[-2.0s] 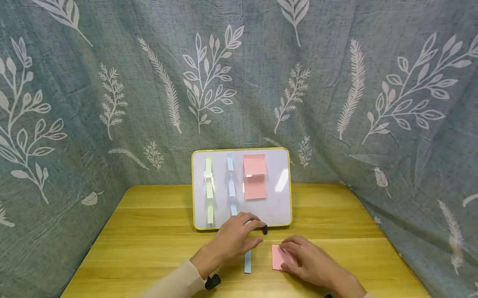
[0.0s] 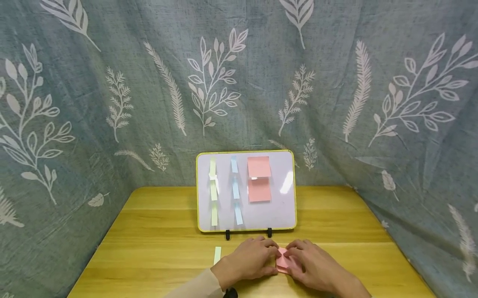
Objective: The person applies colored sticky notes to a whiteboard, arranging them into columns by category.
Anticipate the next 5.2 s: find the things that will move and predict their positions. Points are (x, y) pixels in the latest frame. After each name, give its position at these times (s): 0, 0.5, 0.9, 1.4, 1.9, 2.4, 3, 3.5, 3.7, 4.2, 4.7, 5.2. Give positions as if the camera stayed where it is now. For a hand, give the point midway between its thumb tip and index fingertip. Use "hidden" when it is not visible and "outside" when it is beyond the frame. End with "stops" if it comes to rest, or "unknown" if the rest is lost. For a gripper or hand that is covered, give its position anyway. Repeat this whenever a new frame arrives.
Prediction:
pink square sticky note: (284, 259) (283, 258) (283, 257) (283, 256) (285, 253) (289, 248) (294, 238) (297, 216) (288, 213) (266, 213) (259, 212) (258, 210)
left hand: (284, 261) (285, 256) (286, 255) (285, 256) (285, 254) (284, 255) (283, 253) (285, 253) (284, 253) (271, 238) (256, 217) (253, 215)
right hand: (289, 259) (290, 255) (289, 256) (289, 255) (290, 247) (295, 237) (301, 225) (305, 212) (295, 214) (275, 218) (267, 216) (268, 215)

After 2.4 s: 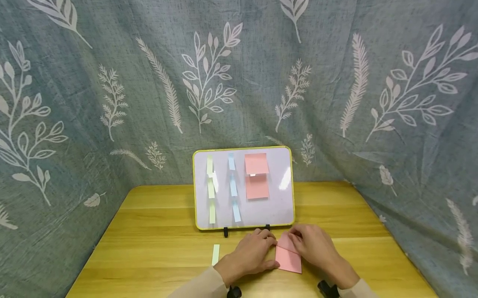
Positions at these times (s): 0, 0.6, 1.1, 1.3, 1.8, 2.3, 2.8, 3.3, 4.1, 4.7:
pink square sticky note: (288, 244) (292, 234) (295, 213) (285, 210) (264, 210) (256, 209) (256, 207) (257, 207) stops
left hand: (282, 251) (282, 249) (283, 249) (282, 249) (269, 235) (254, 214) (251, 211) (252, 212) (256, 214) (256, 219)
right hand: (293, 233) (299, 221) (303, 208) (293, 210) (273, 214) (265, 213) (266, 212) (265, 211) (263, 213) (261, 215)

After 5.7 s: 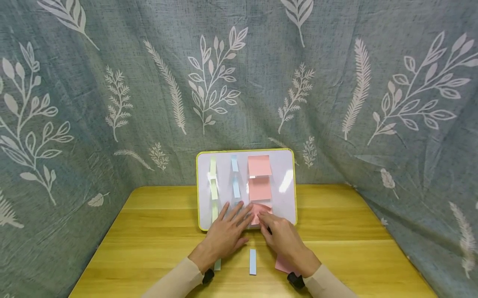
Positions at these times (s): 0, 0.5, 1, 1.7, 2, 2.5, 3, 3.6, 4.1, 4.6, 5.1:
right hand: (264, 217) (261, 213) (261, 214) (260, 215) (262, 215) (268, 215) (274, 215) (270, 216) (267, 219) (268, 220) (273, 218)

